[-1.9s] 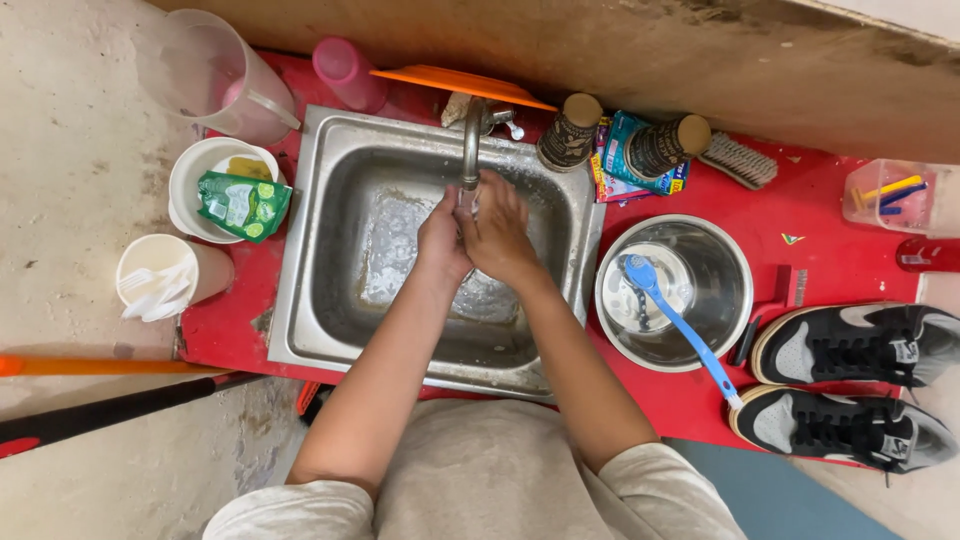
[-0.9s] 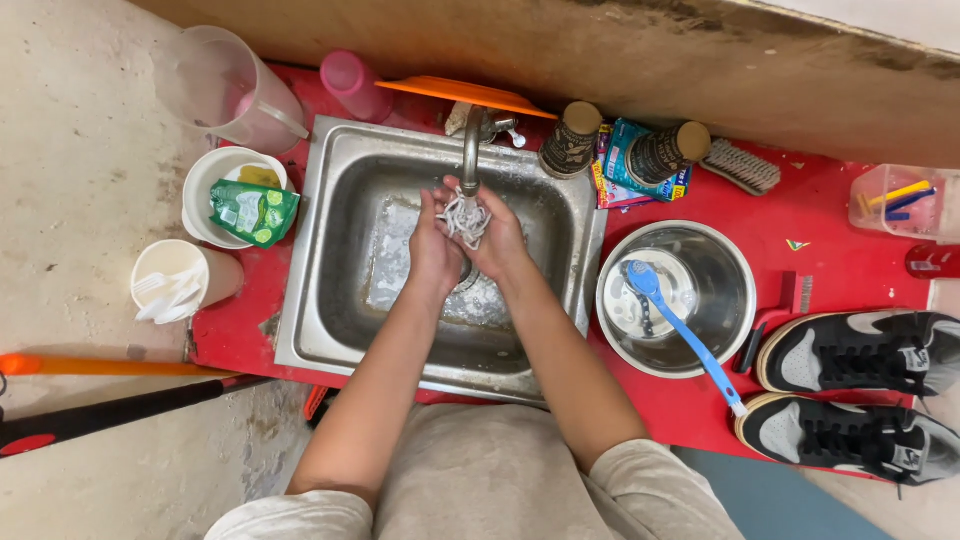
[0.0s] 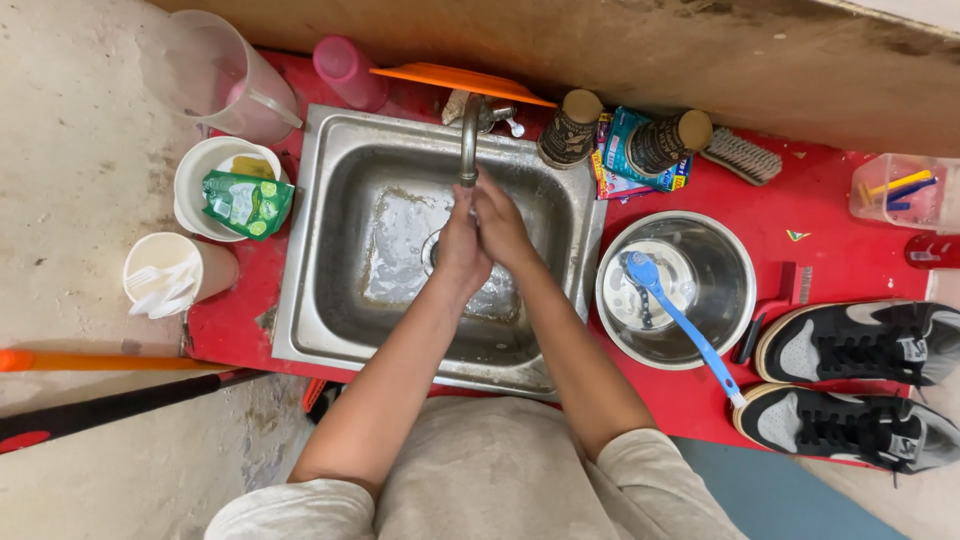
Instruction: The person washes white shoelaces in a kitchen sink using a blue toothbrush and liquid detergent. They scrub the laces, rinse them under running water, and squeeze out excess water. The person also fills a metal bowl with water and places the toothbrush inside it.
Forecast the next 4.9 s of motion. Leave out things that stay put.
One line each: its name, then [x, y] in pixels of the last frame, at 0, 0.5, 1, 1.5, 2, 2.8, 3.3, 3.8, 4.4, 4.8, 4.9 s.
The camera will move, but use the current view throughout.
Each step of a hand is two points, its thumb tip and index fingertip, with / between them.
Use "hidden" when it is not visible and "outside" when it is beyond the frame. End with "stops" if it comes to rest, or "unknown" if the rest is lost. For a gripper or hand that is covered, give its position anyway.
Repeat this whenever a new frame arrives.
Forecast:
white shoelaces: hidden hidden hidden [491, 212] [476, 215] [461, 225] [469, 220] [453, 201] [462, 265] [472, 271] [470, 271]
left hand: [441, 192]/[472, 182] [443, 182]/[480, 174] [429, 181]/[473, 175] [438, 181]/[457, 175] [430, 177]/[457, 181] [442, 185]/[480, 191] [469, 191]/[474, 211] [492, 189]/[481, 194] [481, 310]/[489, 269] [490, 314]/[496, 280] [485, 309]/[482, 286]
right hand: [466, 206]/[450, 187] [464, 207]/[455, 186] [455, 205]/[453, 192] [495, 172]/[488, 203] [478, 185]/[470, 186] [447, 206]/[452, 170] [504, 159]/[516, 141] [501, 166]/[507, 118] [482, 280]/[451, 240] [487, 281]/[464, 258] [491, 304]/[463, 256]

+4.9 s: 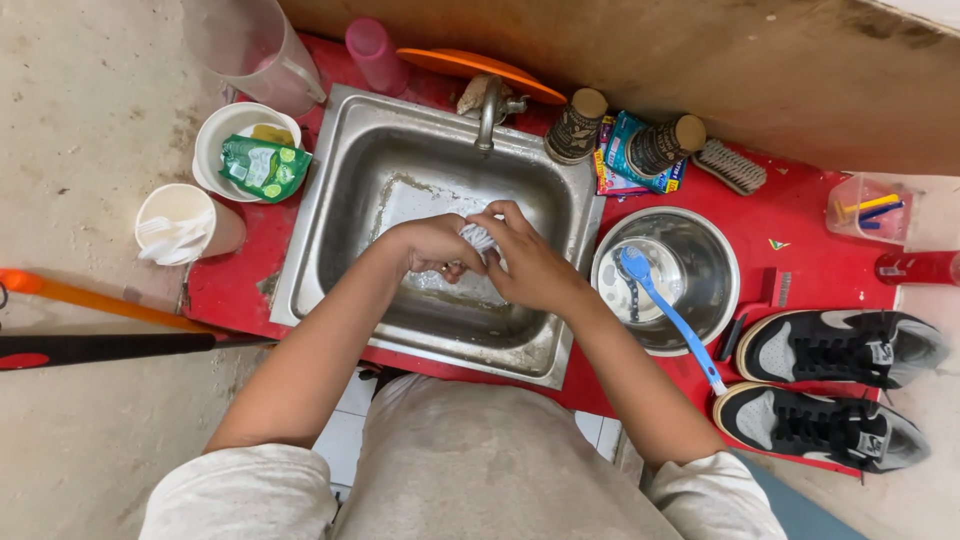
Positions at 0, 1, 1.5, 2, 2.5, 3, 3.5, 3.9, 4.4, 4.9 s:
white shoelaces: [477, 237] [484, 233] [487, 232] [397, 235] [196, 317] [155, 459] outside outside outside outside
left hand: [488, 276]/[486, 255] [478, 226]/[478, 234] [484, 250]/[486, 217] [415, 232]/[418, 215] [298, 249]/[298, 238] [252, 317]/[264, 315] [183, 480]/[179, 453] outside outside outside
right hand: [495, 269]/[473, 219] [481, 256]/[481, 255] [492, 266]/[488, 224] [447, 229]/[436, 225] [407, 229]/[395, 218] [351, 277]/[350, 267] [336, 386]/[306, 353] outside outside outside

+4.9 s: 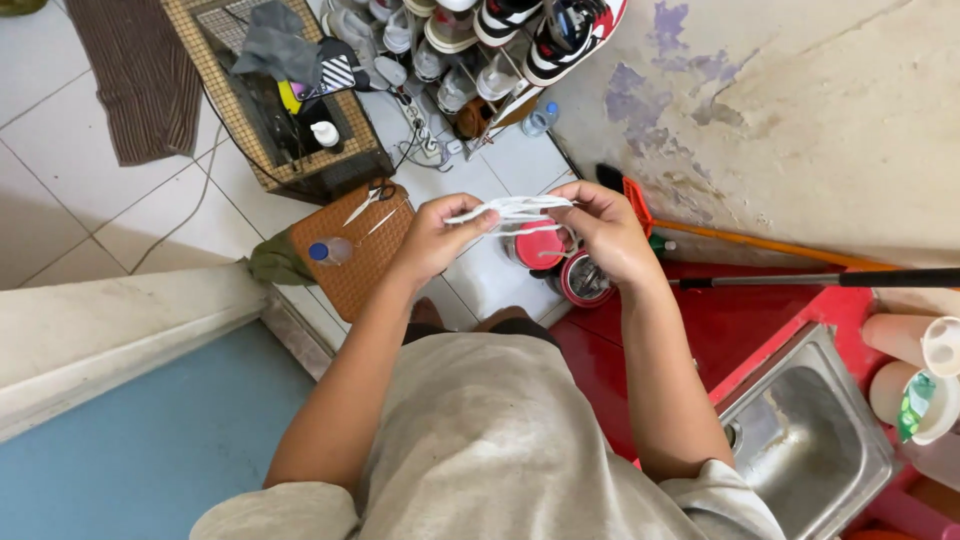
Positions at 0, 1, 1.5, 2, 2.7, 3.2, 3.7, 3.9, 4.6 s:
white shoelaces: [518, 212] [366, 18] [371, 31] [434, 63] [394, 28] stops
left hand: [496, 215]/[496, 215] [383, 88]/[363, 75] [454, 227]/[454, 217] [490, 278]/[490, 270] [461, 229]/[451, 232] [485, 314]/[489, 276] [620, 497]/[626, 502] outside outside
right hand: [554, 212]/[546, 203] [423, 73]/[420, 80] [407, 64]/[406, 68] [463, 82]/[471, 76] [424, 131]/[438, 129] [515, 270]/[530, 256] outside outside outside

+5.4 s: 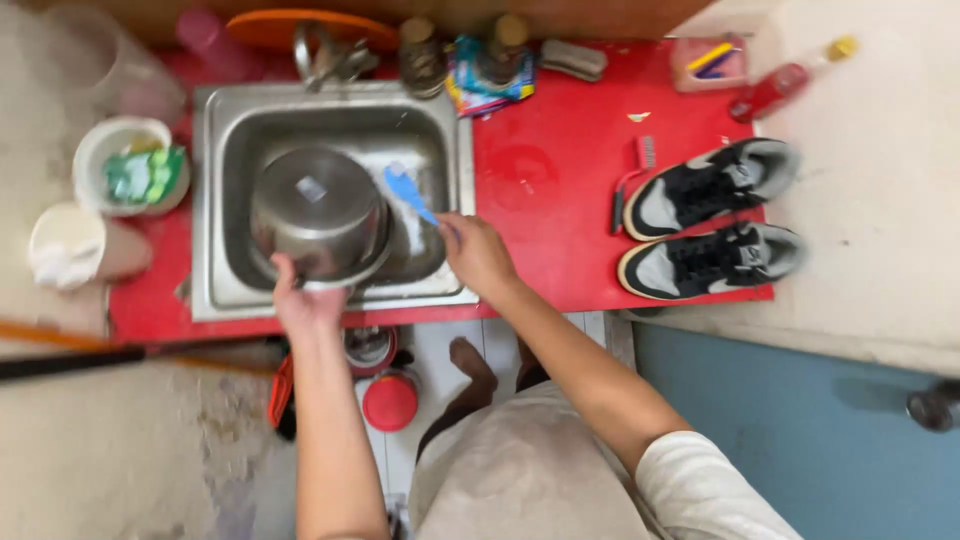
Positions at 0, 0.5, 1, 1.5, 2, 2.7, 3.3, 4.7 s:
blue long-handled brush: [423, 210] [661, 331] outside outside outside outside outside outside
stainless steel bowl: [318, 214] [442, 258] [760, 526] outside outside outside outside outside
left hand: [270, 241]/[290, 241] [433, 302]/[420, 297] [688, 506]/[690, 521] outside outside outside outside outside
right hand: [439, 219]/[432, 209] [665, 358]/[652, 341] outside outside outside outside outside outside

